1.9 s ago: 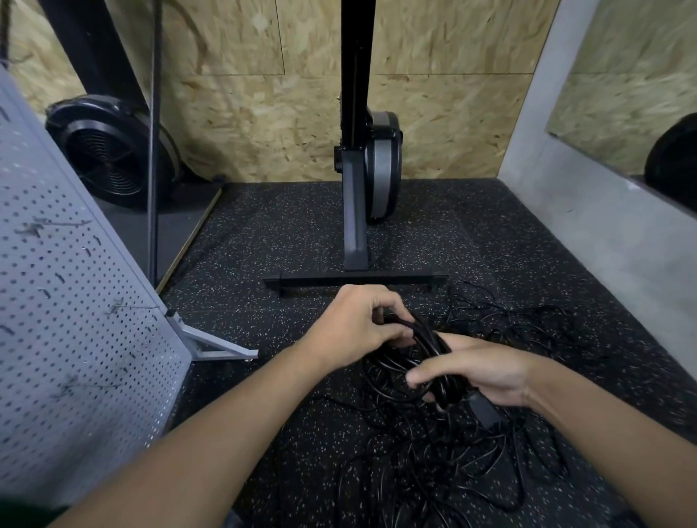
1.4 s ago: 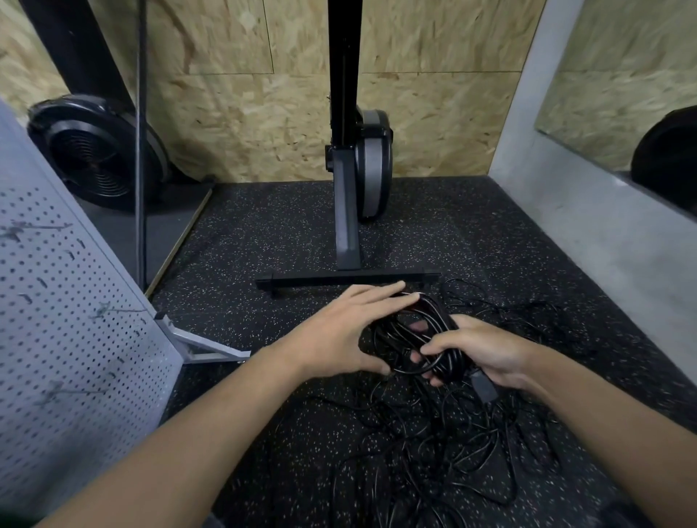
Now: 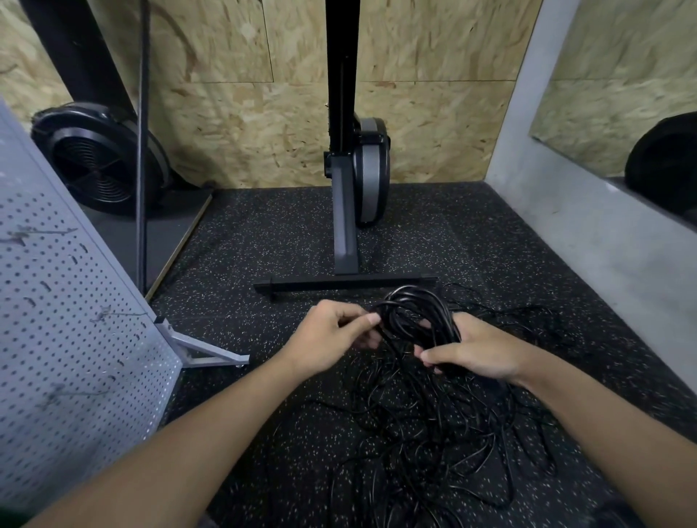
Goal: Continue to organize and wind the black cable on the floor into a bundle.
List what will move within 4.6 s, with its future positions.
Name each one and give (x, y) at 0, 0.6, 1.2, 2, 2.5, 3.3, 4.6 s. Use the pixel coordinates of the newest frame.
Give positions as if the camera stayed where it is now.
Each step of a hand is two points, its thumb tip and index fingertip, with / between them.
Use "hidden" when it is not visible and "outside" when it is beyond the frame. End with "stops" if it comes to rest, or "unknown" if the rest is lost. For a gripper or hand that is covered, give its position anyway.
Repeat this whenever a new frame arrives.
coiled black cable: (423, 324) (409, 322) (441, 278) (410, 323) (416, 322) (403, 316) (450, 275)
left hand: (375, 317)/(378, 334) (370, 297)/(366, 312) (411, 384)/(413, 382) (398, 329)/(382, 301) (369, 314)/(359, 315) (363, 296)/(368, 300) (410, 344)/(414, 341)
right hand: (421, 356)/(419, 354) (397, 354)/(393, 344) (415, 299)/(412, 291) (387, 340)/(395, 337) (410, 339)/(420, 357) (380, 341)/(384, 324) (430, 291)/(443, 284)

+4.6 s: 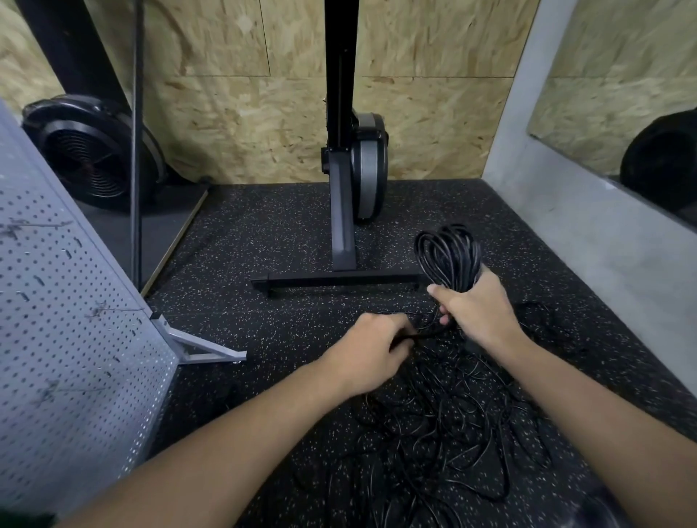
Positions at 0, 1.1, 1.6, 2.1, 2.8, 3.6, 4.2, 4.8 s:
coiled black cable: (450, 270) (413, 348) (393, 388) (378, 345) (433, 284) (394, 362) (407, 286) (419, 319)
left hand: (410, 339)/(414, 336) (407, 327)/(405, 301) (397, 324)/(390, 324) (380, 309)/(379, 332) (410, 337)/(386, 357) (394, 325)/(362, 317) (368, 319)/(383, 331) (416, 335)/(394, 339)
right hand: (430, 286)/(443, 280) (406, 382)/(413, 370) (419, 409)/(407, 414) (407, 374)/(412, 362) (445, 312)/(456, 274) (421, 361)/(394, 342) (415, 316)/(415, 270) (436, 339)/(436, 306)

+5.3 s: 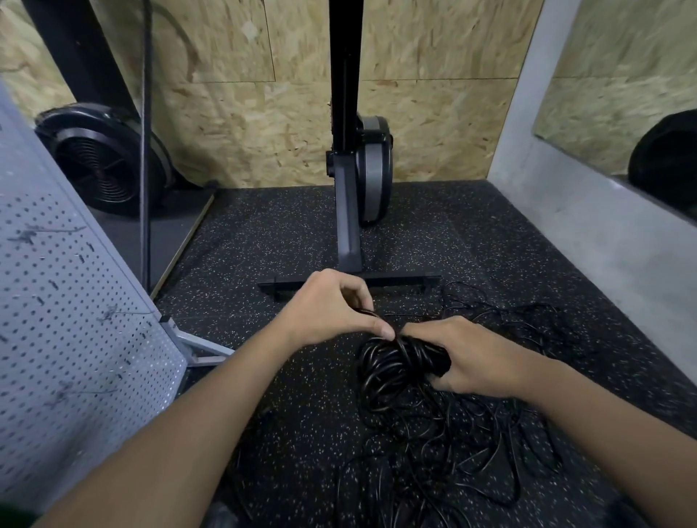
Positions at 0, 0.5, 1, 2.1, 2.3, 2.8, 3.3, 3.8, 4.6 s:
coiled black cable: (401, 367) (416, 294) (432, 318) (407, 294) (428, 290) (418, 333) (394, 371) (387, 318) (406, 318)
left hand: (395, 334)/(368, 319) (378, 320)/(389, 342) (440, 344)/(416, 369) (370, 321)/(378, 342) (398, 334)/(395, 361) (408, 348)/(399, 356) (404, 347)/(391, 332) (374, 328)/(378, 341) (408, 330)/(390, 332)
right hand: (426, 377)/(406, 360) (423, 323)/(422, 302) (452, 336)/(459, 312) (408, 320)/(414, 277) (431, 314)/(448, 265) (426, 356)/(429, 324) (409, 379)/(399, 358) (389, 346)/(397, 309) (425, 349)/(424, 319)

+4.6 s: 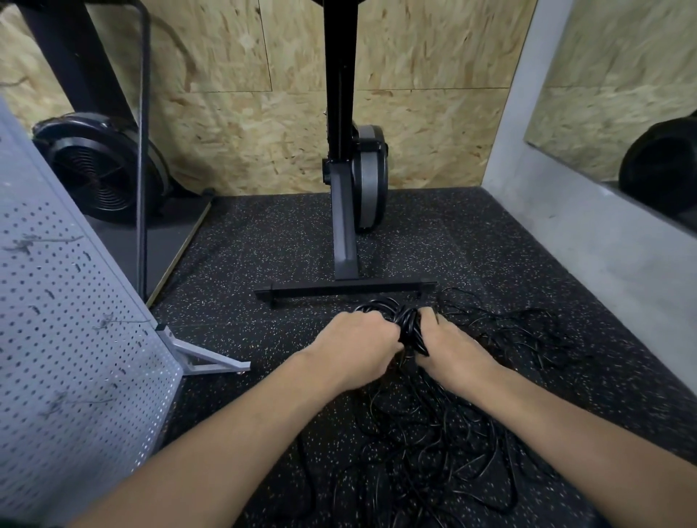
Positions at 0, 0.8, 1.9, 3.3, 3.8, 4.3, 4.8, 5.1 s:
coiled black cable: (401, 324) (371, 366) (439, 310) (417, 300) (418, 320) (417, 308) (415, 304) (412, 310)
left hand: (402, 336)/(385, 338) (365, 320)/(350, 340) (398, 342)/(380, 359) (375, 351)/(377, 352) (406, 336)/(386, 342) (388, 289)/(391, 288) (395, 314)/(395, 330) (399, 320)/(398, 313)
right hand: (420, 355)/(419, 325) (394, 380)/(372, 345) (441, 351)/(460, 339) (421, 328)/(430, 296) (434, 338)/(433, 297) (421, 338)/(428, 304) (408, 333)/(421, 304) (409, 336)/(418, 303)

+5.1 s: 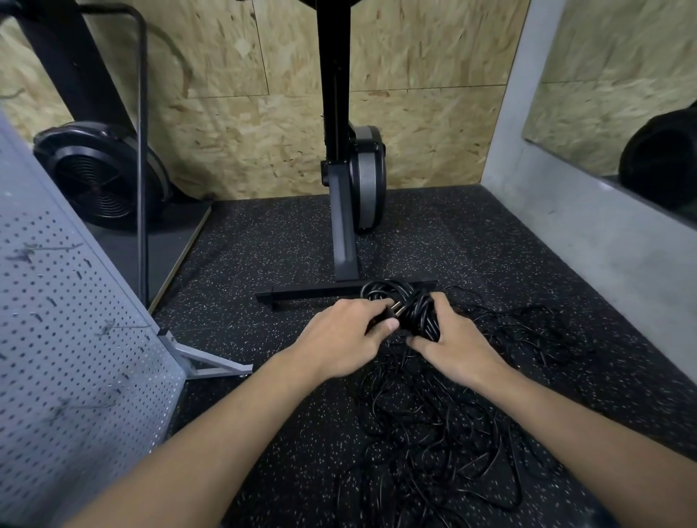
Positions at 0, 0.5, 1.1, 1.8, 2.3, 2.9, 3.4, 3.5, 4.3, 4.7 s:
coiled black cable: (409, 309) (406, 321) (408, 305) (400, 311) (392, 315) (401, 318) (398, 316) (401, 320) (399, 315) (408, 310)
left hand: (396, 319)/(395, 312) (392, 308)/(385, 335) (393, 301)/(386, 291) (379, 302)/(370, 301) (377, 310)/(370, 309) (379, 311)/(377, 302) (369, 307)/(368, 307) (373, 314)/(371, 311) (375, 312)/(374, 313) (384, 312)/(385, 300)
right hand: (407, 335)/(416, 302) (406, 346)/(416, 290) (404, 331)/(419, 290) (404, 334)/(417, 280) (404, 339)/(411, 276) (393, 358)/(401, 302) (390, 361)/(391, 299) (386, 366)/(393, 306) (397, 355)/(395, 289) (406, 344)/(409, 280)

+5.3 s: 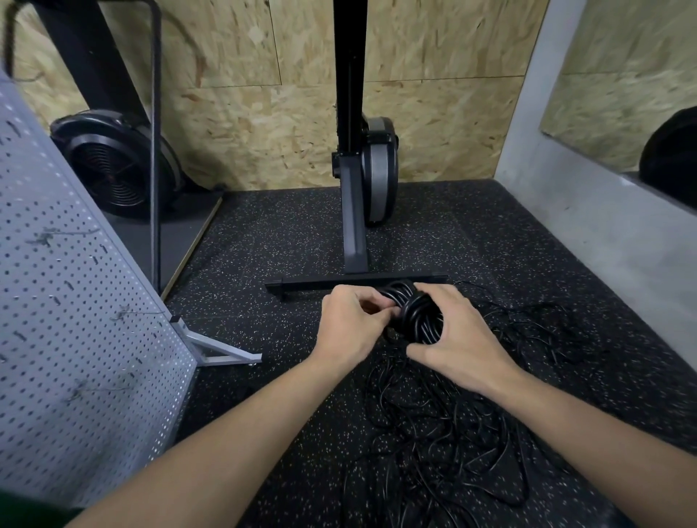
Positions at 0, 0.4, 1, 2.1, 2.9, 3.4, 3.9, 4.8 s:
coiled black cable: (414, 312) (408, 318) (414, 308) (399, 322) (401, 328) (393, 344) (376, 359) (308, 360)
left hand: (397, 310)/(396, 309) (391, 313)/(388, 314) (397, 309)/(397, 305) (388, 323)/(372, 295) (386, 331)/(392, 303) (375, 352)/(390, 320) (347, 304)/(339, 294) (296, 365)/(291, 346)
right hand: (406, 346)/(414, 281) (408, 353)/(406, 281) (415, 343)/(409, 275) (417, 358)/(386, 293) (410, 368)/(391, 296) (407, 374)/(388, 324) (396, 386)/(365, 345) (326, 375)/(315, 328)

